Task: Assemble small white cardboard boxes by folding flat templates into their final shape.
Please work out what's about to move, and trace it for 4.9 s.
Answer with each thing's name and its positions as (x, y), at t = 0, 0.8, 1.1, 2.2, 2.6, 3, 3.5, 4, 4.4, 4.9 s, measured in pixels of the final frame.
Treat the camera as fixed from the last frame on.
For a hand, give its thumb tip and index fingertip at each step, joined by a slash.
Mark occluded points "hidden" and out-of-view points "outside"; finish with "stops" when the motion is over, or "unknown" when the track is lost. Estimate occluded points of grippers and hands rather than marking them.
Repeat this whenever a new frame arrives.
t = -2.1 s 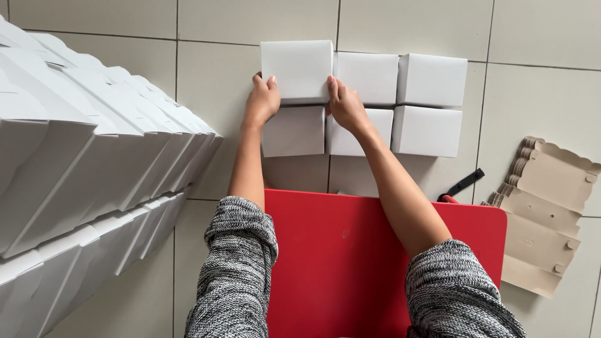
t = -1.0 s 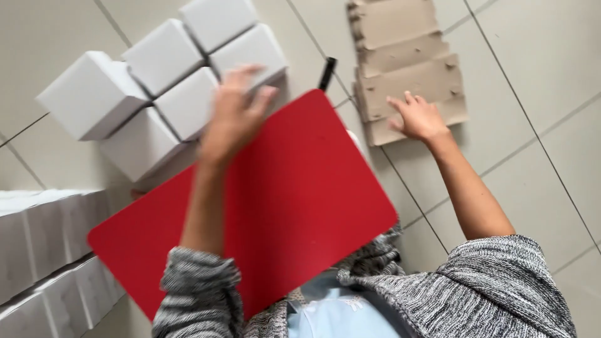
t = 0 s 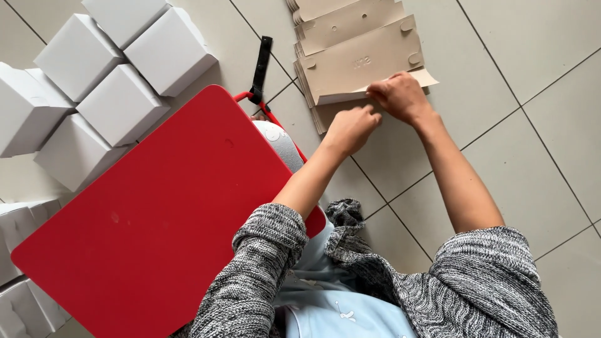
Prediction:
brown and white cardboard box template: (355, 39) (357, 38) (358, 36) (216, 158) (156, 231) (179, 206) (190, 217) (184, 225) (185, 219) (189, 220)
left hand: (363, 126)/(371, 124) (359, 102)/(357, 88) (365, 104)/(367, 102) (67, 153)/(139, 113) (97, 279)/(43, 273) (223, 291)/(197, 258) (202, 300)/(187, 288) (159, 271)/(113, 278) (152, 257)/(114, 244) (160, 239)/(131, 220)
right hand: (368, 92)/(374, 94) (370, 82)/(371, 89) (364, 74)/(367, 81) (259, 268)/(268, 271) (178, 304)/(179, 295) (206, 261)/(199, 244) (266, 270)/(238, 268) (210, 224)/(181, 208) (205, 215)/(157, 202) (160, 227)/(137, 211)

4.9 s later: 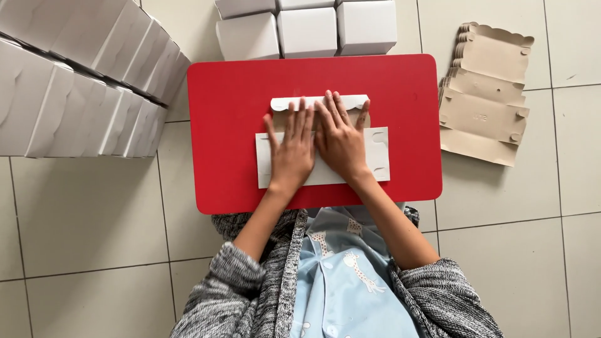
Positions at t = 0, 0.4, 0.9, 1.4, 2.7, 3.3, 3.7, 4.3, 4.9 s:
brown and white cardboard box template: (321, 141) (322, 143) (330, 142) (313, 138) (294, 142) (294, 141) (330, 140) (321, 148) (306, 156)
left hand: (312, 135)/(314, 105) (321, 137)/(314, 104) (303, 104)/(306, 100) (356, 188)/(343, 150) (343, 177)/(348, 170) (355, 178)/(352, 164) (321, 191)/(323, 207) (324, 213)/(316, 166) (334, 209)/(329, 191)
right hand: (317, 127)/(316, 103) (328, 127)/(326, 104) (372, 118)/(396, 85) (386, 149)/(402, 151) (349, 177)/(355, 184) (343, 168)/(362, 169) (418, 128)/(433, 87) (349, 179)/(356, 176) (347, 184)/(353, 190)

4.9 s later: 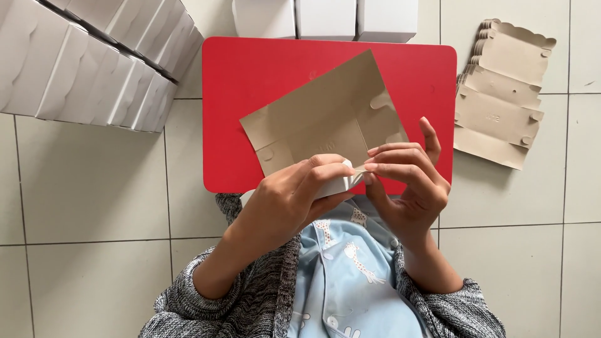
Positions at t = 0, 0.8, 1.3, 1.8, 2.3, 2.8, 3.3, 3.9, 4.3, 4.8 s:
brown and white cardboard box template: (324, 136) (319, 136) (317, 108) (312, 110) (290, 118) (281, 127) (285, 115) (294, 117) (295, 116) (302, 111)
left hand: (348, 191)/(345, 172) (355, 197)/(384, 207) (303, 153)/(312, 137) (323, 165)/(333, 141) (317, 150)/(323, 137) (324, 166)/(309, 171) (318, 155)/(313, 150) (328, 162)/(330, 157) (336, 172)/(336, 152) (329, 178)/(326, 136)
right hand: (364, 168)/(368, 174) (364, 194)/(370, 144) (305, 185)/(312, 162) (414, 103)/(410, 114) (327, 167)/(335, 173) (317, 180)/(332, 164) (345, 163)/(347, 166) (343, 162)/(346, 168) (343, 160)/(340, 162) (343, 151)/(363, 151)

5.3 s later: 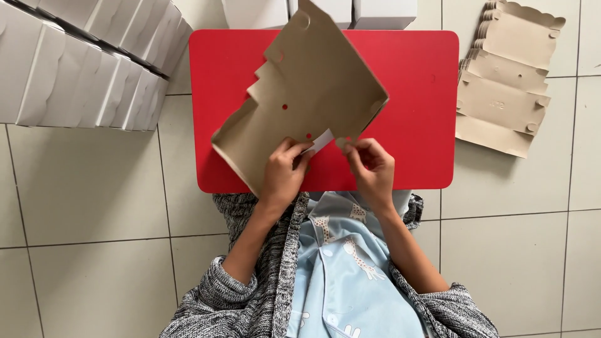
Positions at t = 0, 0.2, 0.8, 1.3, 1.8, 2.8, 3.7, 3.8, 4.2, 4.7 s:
brown and white cardboard box template: (299, 101) (297, 99) (290, 111) (289, 114) (281, 119) (330, 142) (318, 143) (315, 146) stops
left hand: (313, 152)/(313, 145) (317, 154)/(324, 141) (318, 158)/(322, 151) (321, 161)/(322, 152) (325, 169)/(321, 152) (306, 123)/(339, 124) (325, 137)/(331, 139) (325, 140)/(328, 140) (332, 154)/(329, 142) (334, 156)/(321, 135)
right hand: (347, 148)/(349, 152) (334, 157)/(337, 158) (336, 163)/(335, 164) (331, 164)/(332, 161) (361, 160)/(362, 141) (367, 149)/(370, 119) (329, 196)/(335, 125) (330, 214)/(335, 126) (351, 149)/(354, 150) (354, 149)/(354, 152)

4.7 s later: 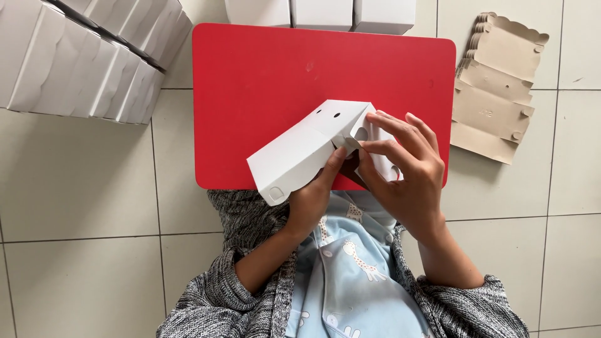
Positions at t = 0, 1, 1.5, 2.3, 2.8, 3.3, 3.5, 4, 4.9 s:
brown and white cardboard box template: (324, 146) (334, 138) (329, 133) (328, 124) (334, 116) (349, 165) (366, 173) (347, 156) (347, 114)
left hand: (342, 153)/(328, 133) (359, 173)/(358, 146) (346, 157)/(345, 144) (351, 152)/(346, 130) (342, 186)/(340, 142) (297, 160)/(311, 134) (352, 191)/(331, 124) (328, 163)/(314, 109) (342, 160)/(355, 99)
right hand: (364, 147)/(364, 150) (352, 141)/(358, 122) (362, 154)/(373, 149) (360, 154)/(366, 150) (364, 152)/(371, 134) (398, 129)/(398, 118) (375, 136)/(387, 111) (348, 213)/(348, 165) (387, 116)/(393, 98)

